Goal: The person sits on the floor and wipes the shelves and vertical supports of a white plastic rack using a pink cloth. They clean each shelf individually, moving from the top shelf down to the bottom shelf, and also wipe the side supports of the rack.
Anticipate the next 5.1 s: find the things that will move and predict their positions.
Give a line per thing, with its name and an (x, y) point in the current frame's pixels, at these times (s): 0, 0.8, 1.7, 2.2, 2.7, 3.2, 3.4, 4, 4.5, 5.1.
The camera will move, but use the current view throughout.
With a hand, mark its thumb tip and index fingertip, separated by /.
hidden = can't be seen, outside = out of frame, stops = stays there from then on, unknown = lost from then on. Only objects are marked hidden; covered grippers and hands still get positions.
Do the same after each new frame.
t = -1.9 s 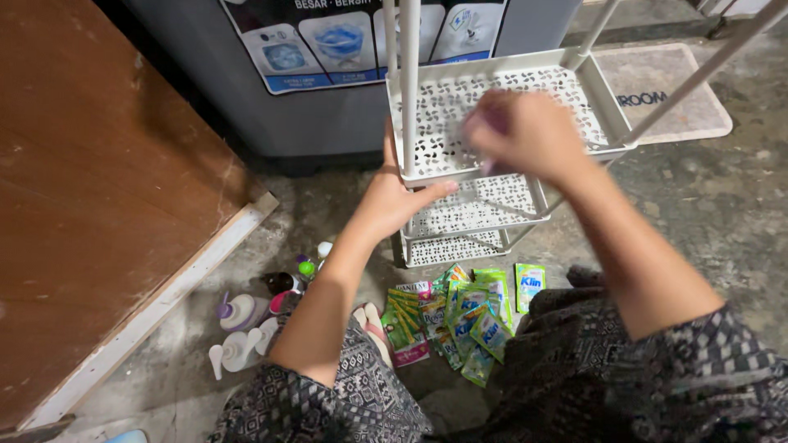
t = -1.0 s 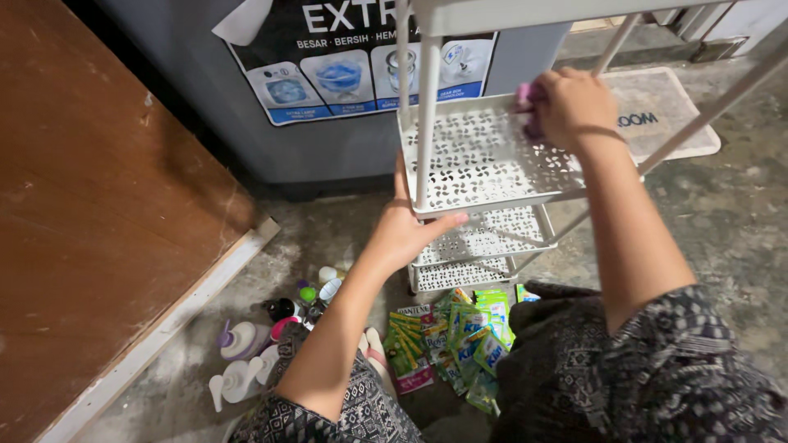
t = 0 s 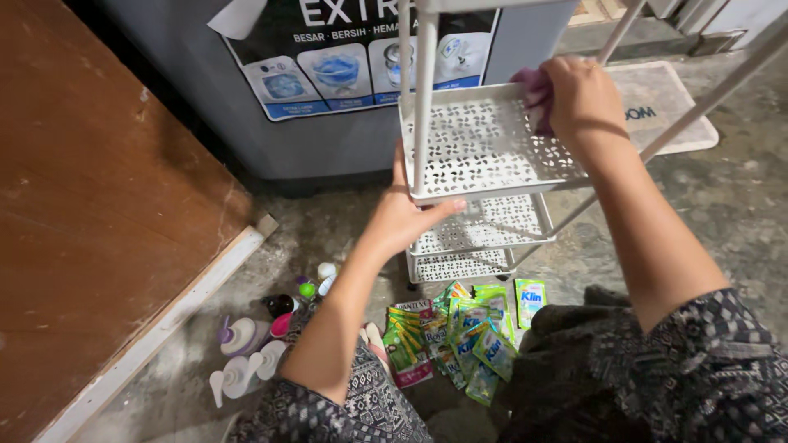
pink cloth: (533, 94) (540, 100) (503, 155) (519, 131) (499, 141) (531, 90) (530, 102) (509, 153) (541, 196) (549, 185)
left hand: (461, 205)/(410, 137) (458, 203)/(390, 132) (456, 199)/(396, 131) (454, 200)/(395, 132) (457, 199)/(395, 130) (457, 199)/(386, 133) (438, 180)/(355, 130) (482, 195)/(451, 162) (493, 192)/(481, 170) (491, 197)/(466, 140)
right hand: (547, 86)/(542, 76) (501, 126)/(532, 91) (505, 138)/(514, 154) (429, 177)/(423, 152) (504, 150)/(513, 114) (563, 70)/(582, 48) (570, 64)/(585, 39) (539, 126)/(527, 78) (570, 174)/(581, 106) (598, 170)/(608, 104)

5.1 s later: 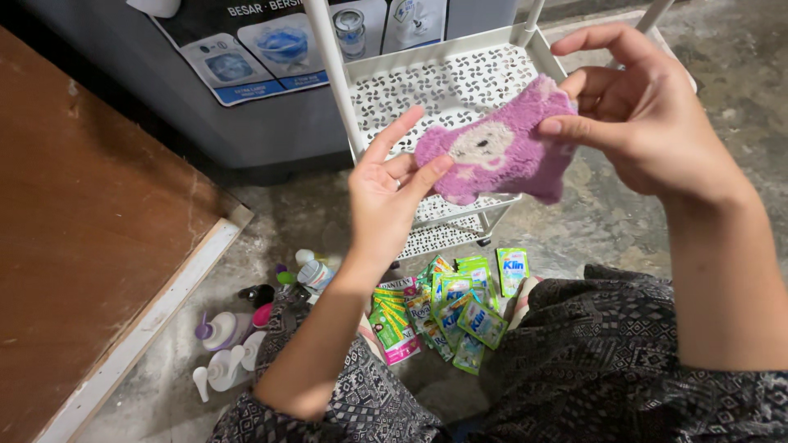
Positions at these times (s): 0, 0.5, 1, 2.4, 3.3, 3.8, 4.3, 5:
pink cloth: (497, 148) (504, 147) (478, 40) (439, 109) (427, 94) (420, 77) (462, 70) (465, 62)
left hand: (445, 166)/(416, 107) (455, 180)/(446, 125) (430, 65)/(420, 17) (411, 126)/(431, 90) (398, 139)/(368, 87) (406, 131)/(387, 104) (325, 107)/(286, 101) (404, 159)/(347, 106)
right hand: (548, 127)/(553, 53) (548, 101)/(548, 51) unknown

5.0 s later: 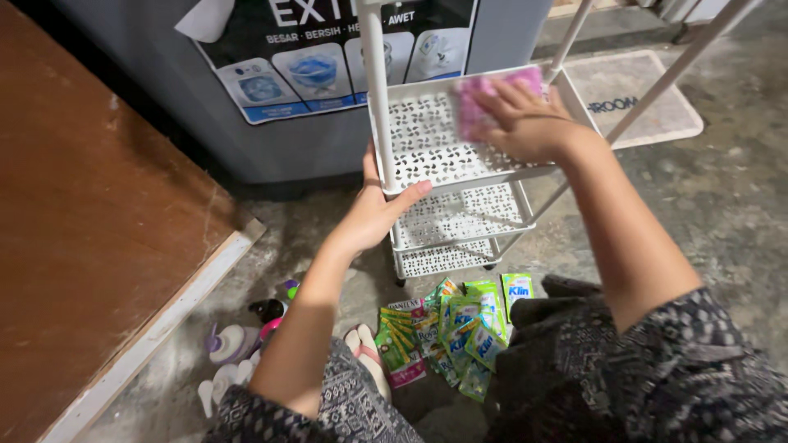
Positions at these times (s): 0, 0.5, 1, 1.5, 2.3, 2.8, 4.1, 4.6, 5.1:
pink cloth: (492, 98) (510, 94) (399, 159) (471, 135) (483, 85) (525, 112) (468, 121) (457, 122) (458, 126)
left hand: (428, 186)/(375, 132) (433, 202)/(372, 130) (431, 191)/(371, 130) (439, 191)/(377, 140) (446, 186)/(372, 128) (450, 182)/(387, 130) stops
right hand: (471, 135)/(472, 90) (470, 109)/(479, 91) (399, 166)/(402, 174) (472, 158)/(473, 138) (457, 120)/(449, 84) (517, 115)/(535, 128) (455, 163)/(449, 126) (458, 139)/(456, 129) (450, 148)/(462, 141)

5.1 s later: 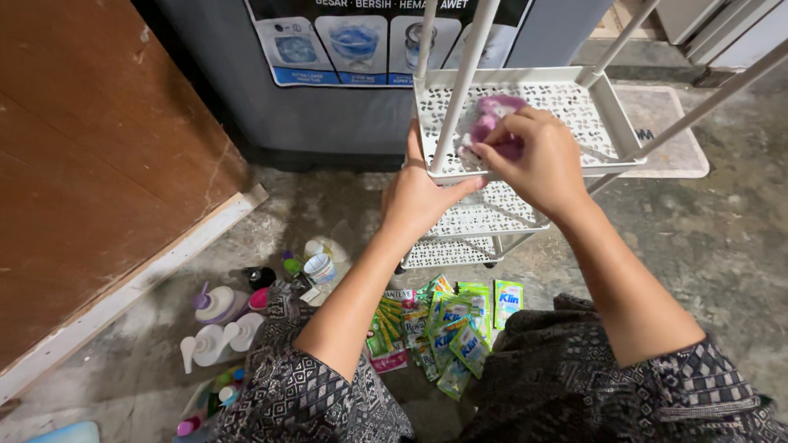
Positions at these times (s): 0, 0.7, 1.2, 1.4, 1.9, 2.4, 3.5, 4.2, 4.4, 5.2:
pink cloth: (495, 126) (499, 133) (507, 132) (504, 131) (498, 123) (497, 101) (547, 78) (562, 86) (561, 82) (533, 101)
left hand: (481, 185)/(411, 117) (476, 178)/(402, 140) (528, 198)/(501, 148) (527, 197)/(506, 156) (508, 193)/(494, 154) (481, 188)/(402, 106) (473, 188)/(412, 104) (470, 197)/(401, 117) (511, 307)/(474, 203) outside/(685, 372)
right hand: (484, 147)/(496, 142) (526, 124)/(543, 109) (552, 121)/(564, 111) (539, 122)/(547, 96) (499, 141)/(493, 113) (450, 136)/(440, 104) (508, 107)/(531, 75) (535, 117)/(553, 85) (538, 115)/(557, 86) (494, 135)/(487, 128)

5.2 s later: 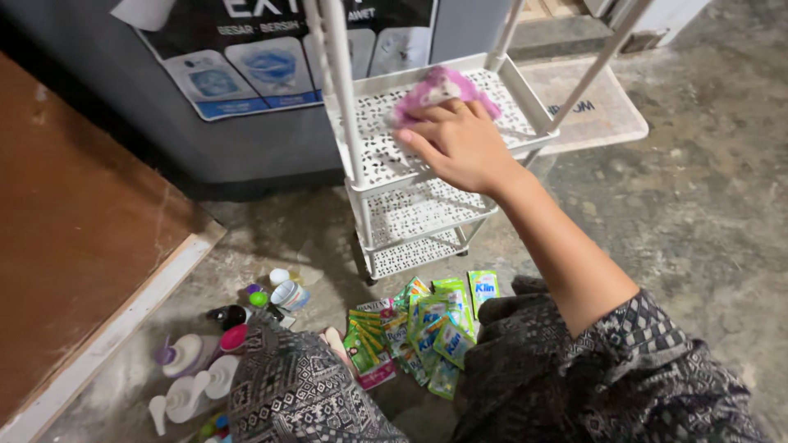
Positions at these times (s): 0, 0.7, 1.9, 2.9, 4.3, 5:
pink cloth: (443, 95) (432, 101) (350, 159) (466, 115) (461, 98) (452, 70)
white plastic tiered rack: (436, 150) (436, 150) (400, 128) (418, 140) stops
left hand: (570, 429)/(564, 349) (313, 147)/(316, 117) (388, 181)/(298, 131) (391, 186)/(309, 126) (395, 186)/(315, 122) (395, 188)/(314, 121)
right hand: (411, 134)/(408, 128) (422, 119)/(425, 99) (364, 161)/(351, 158) (459, 143)/(470, 110) (451, 114)/(478, 91) (433, 94)/(460, 73)

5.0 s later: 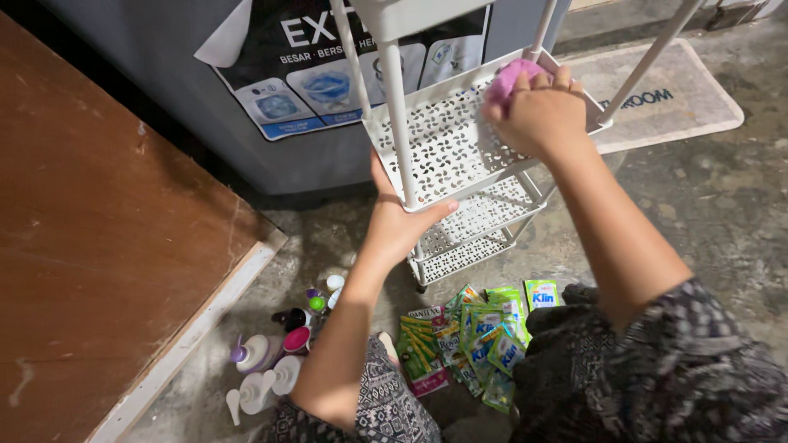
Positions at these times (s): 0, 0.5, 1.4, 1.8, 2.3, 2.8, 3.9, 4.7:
pink cloth: (511, 81) (515, 96) (531, 77) (529, 83) (430, 118) (458, 108) (432, 192) (436, 185)
left hand: (454, 205)/(374, 141) (454, 201)/(369, 141) (456, 204)/(374, 142) (458, 208)/(383, 140) (457, 205)/(378, 141) (455, 210)/(390, 146) (444, 204)/(391, 147) (446, 221)/(383, 153)
right hand: (491, 107)/(518, 82) (522, 70)/(512, 77) (505, 116)/(520, 87) (489, 121)/(509, 85) (427, 152)/(421, 114) (449, 138)/(435, 121) (425, 212)/(448, 184) (437, 196)/(451, 181)

